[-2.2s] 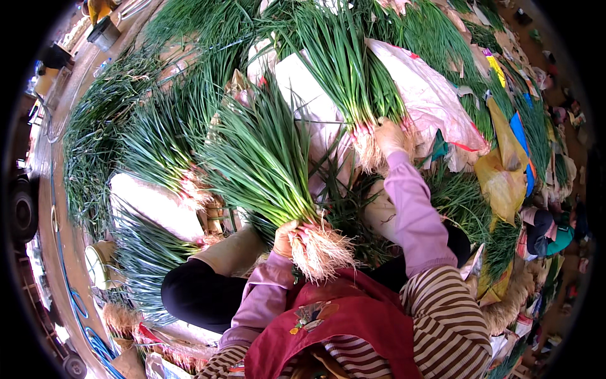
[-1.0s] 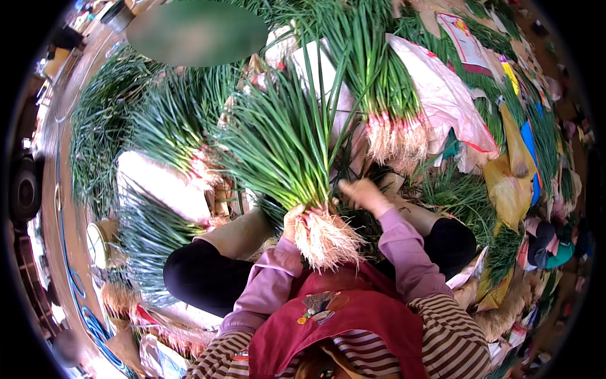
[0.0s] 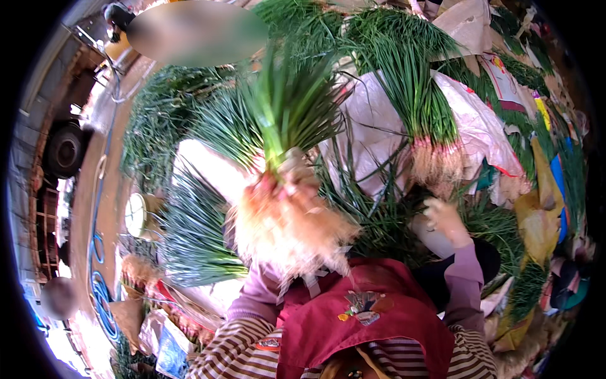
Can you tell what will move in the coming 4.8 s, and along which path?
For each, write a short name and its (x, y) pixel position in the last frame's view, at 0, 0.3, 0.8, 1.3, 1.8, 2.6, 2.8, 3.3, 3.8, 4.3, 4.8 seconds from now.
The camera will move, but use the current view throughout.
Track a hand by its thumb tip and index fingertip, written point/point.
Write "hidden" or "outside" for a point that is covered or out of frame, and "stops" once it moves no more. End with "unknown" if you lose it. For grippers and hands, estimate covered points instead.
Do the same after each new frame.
large bunch of green onions: (284, 152) (193, 183) (142, 244) (172, 243) (162, 265) (225, 230) (226, 224) (240, 228) (216, 212) stops
left hand: (274, 193)/(289, 189) (192, 241)/(203, 230) (142, 276)/(145, 259) (173, 300)/(175, 278) (169, 303)/(171, 278) (247, 235)/(250, 230) (247, 228)/(252, 222) (259, 236)/(258, 240) (250, 214)/(245, 202) (247, 239)/(252, 224) (246, 230)/(248, 213)
right hand: (430, 211)/(425, 207) (385, 220)/(386, 216) (381, 204)/(380, 202) (173, 229)/(161, 218) (228, 222)/(232, 220) (422, 175)/(422, 179) (407, 232)/(409, 223) (392, 230)/(393, 229) (373, 221)/(374, 220) (398, 243)/(399, 243) (393, 244)/(398, 245)

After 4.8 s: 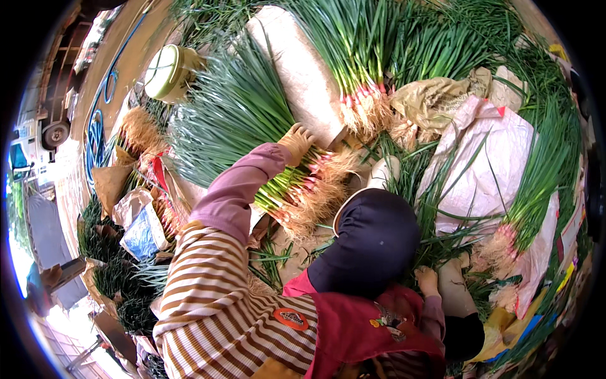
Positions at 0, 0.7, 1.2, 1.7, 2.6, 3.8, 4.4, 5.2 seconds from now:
bunch of green onions: hidden hidden hidden (490, 233) (462, 197) (473, 213) (473, 217) (464, 217)
left hand: (298, 155)/(312, 136) (295, 167)/(295, 147) (292, 133)/(291, 118) (472, 242)/(469, 239) (455, 219)/(456, 222) (459, 237)/(461, 243) (462, 243)/(458, 248) (462, 247)/(457, 251)
right hand: (417, 271)/(418, 271) (503, 236)/(506, 234) (519, 236)/(517, 232) (469, 252)/(463, 255) (491, 218)/(488, 219) (504, 211)/(501, 211) (468, 234)/(467, 236) (464, 255)/(456, 255)

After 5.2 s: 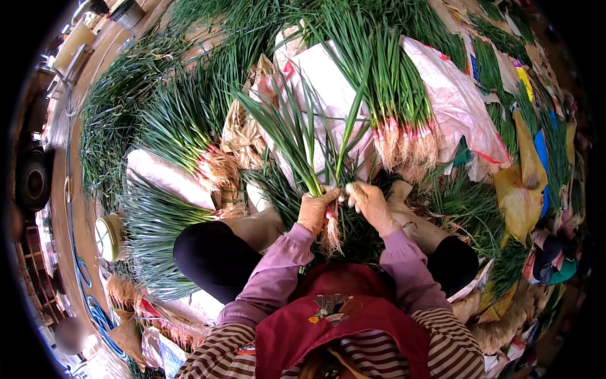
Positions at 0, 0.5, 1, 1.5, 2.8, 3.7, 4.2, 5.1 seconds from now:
bunch of green onions: (309, 171) (295, 173) (304, 167) (302, 167) (305, 173) (293, 166) (310, 174) (306, 170)
left hand: (336, 189)/(337, 195) (328, 187)/(328, 189) (329, 182)/(329, 183) (326, 185)/(329, 191) (330, 191)/(332, 194) (318, 181)/(319, 185) (332, 194)/(333, 199) (331, 190)/(334, 193)
right hand: (343, 193)/(343, 199) (359, 174)/(367, 177) (342, 197)/(346, 194) (364, 153)/(367, 155) (344, 190)/(344, 194) (372, 146)/(377, 152) (341, 185)/(340, 191) (345, 195)/(348, 193)

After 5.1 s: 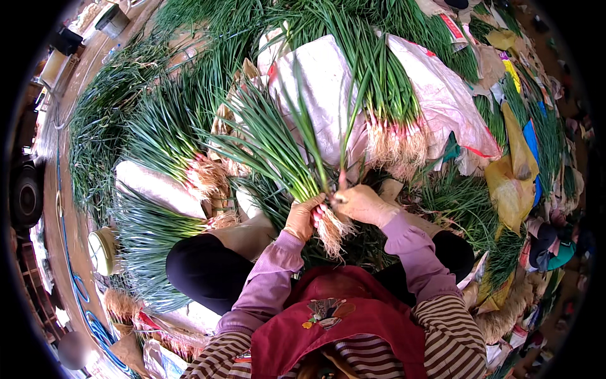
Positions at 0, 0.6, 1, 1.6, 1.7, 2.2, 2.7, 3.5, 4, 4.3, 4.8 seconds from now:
bunch of green onions: (295, 175) (278, 186) (295, 192) (294, 193) (292, 190) (298, 189) (309, 185) (303, 169) (289, 169) (296, 174) (295, 170)
left hand: (322, 194)/(324, 197) (296, 208)/(302, 210) (317, 218)/(322, 217) (315, 218)/(319, 220) (316, 216)/(319, 219) (316, 218)/(322, 221) (331, 222)/(332, 211) (328, 197)/(331, 202) (322, 201)/(324, 196) (326, 202)/(333, 200) (321, 198)/(326, 202)
right hand: (336, 198)/(339, 196) (322, 204)/(330, 205) (323, 190)/(325, 192) (322, 202)/(325, 204) (335, 202)/(340, 204) (327, 190)/(316, 195) (347, 205)/(354, 205) (331, 182)/(333, 186) (382, 97)/(391, 103) (342, 158)/(343, 161) (327, 178)/(330, 181)

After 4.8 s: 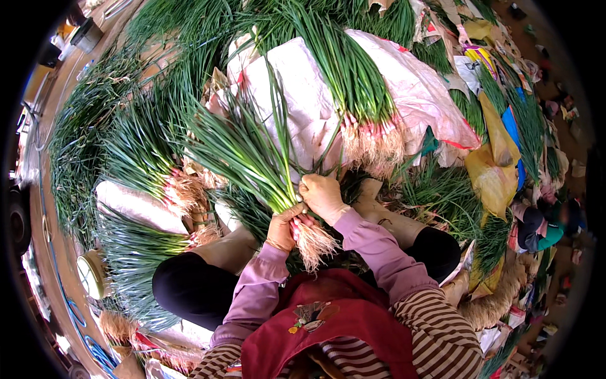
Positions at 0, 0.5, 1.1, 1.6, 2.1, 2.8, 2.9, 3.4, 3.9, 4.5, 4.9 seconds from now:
left hand: (299, 205)/(304, 209) (300, 206)/(306, 212) (300, 210)/(306, 214) (300, 212)/(305, 219) (295, 209)/(300, 210) (296, 205)/(301, 203) (297, 205)/(303, 210) (292, 205)/(298, 201) (296, 206)/(304, 203) (295, 207)/(298, 217) (286, 209)/(295, 210)
right hand: (303, 185)/(307, 187) (375, 112)/(383, 120) (306, 193)/(310, 200) (307, 196)/(314, 199) (330, 194)/(331, 174) (323, 170)/(325, 170) (313, 199)/(320, 200) (315, 177)/(322, 181) (318, 191)/(318, 190) (297, 190)/(303, 195) (316, 185)/(319, 187)

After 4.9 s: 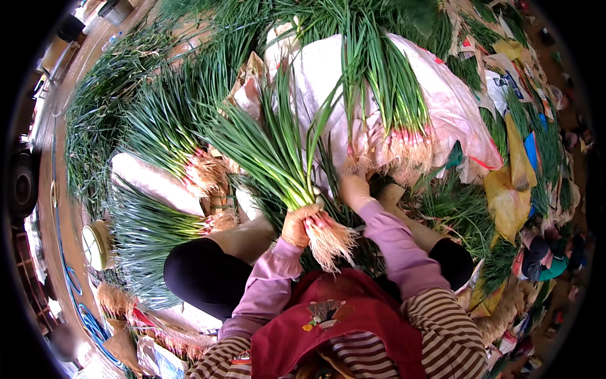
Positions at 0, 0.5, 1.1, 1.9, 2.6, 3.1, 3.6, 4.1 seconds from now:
bunch of green onions: (290, 176) (290, 174) (297, 174) (295, 174) (304, 180) (306, 181) (299, 180) (307, 178)
left hand: (313, 205)/(322, 207) (317, 203)/(321, 206) (319, 204)/(326, 201) (315, 205)/(322, 208) (321, 208)/(325, 215) (324, 210)/(330, 220) (321, 213)/(328, 205) (323, 211)/(326, 221)
right hand: (341, 184)/(343, 186) (331, 158)/(334, 159) (366, 139)/(370, 141) (370, 169)/(369, 171) (374, 162)/(372, 162) (336, 193)/(336, 197) (370, 152)/(374, 153) (337, 198)/(343, 199)

